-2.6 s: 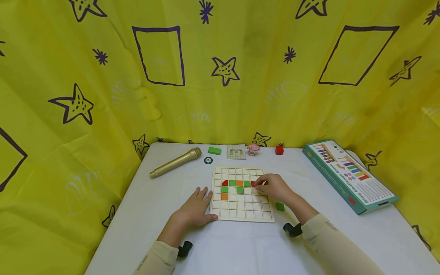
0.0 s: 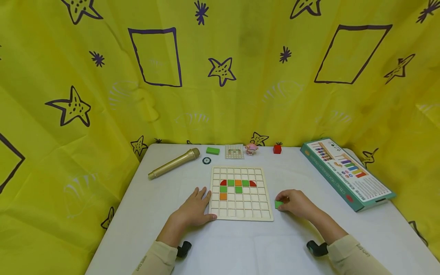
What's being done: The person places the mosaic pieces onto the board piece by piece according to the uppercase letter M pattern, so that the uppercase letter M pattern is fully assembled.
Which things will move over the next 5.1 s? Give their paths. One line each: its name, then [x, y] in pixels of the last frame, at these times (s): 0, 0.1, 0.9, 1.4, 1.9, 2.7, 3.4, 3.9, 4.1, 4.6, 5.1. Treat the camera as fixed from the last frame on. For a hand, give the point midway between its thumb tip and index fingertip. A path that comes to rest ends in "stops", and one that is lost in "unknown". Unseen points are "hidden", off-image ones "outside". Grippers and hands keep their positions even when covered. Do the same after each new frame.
green square mosaic tile: [278, 205] [279, 204] [274, 198] [265, 192] [260, 189] [253, 190] stops
right hand: [280, 207] [280, 207] [277, 196] [268, 190] [262, 187] [257, 188] [256, 190] [256, 189] [257, 188] [266, 187] [276, 192]

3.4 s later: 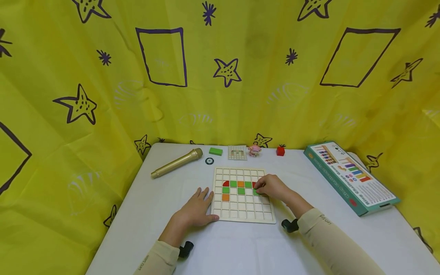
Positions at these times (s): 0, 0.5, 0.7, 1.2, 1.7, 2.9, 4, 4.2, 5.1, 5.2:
orange square mosaic tile: [290, 205] [290, 205] [290, 205] [290, 205] [290, 205] [291, 203] [282, 199] [278, 198] [262, 196] [260, 197]
right hand: [259, 191] [258, 191] [260, 189] [269, 189] [279, 194] [294, 205] [285, 199] [281, 197] [265, 195] [264, 195]

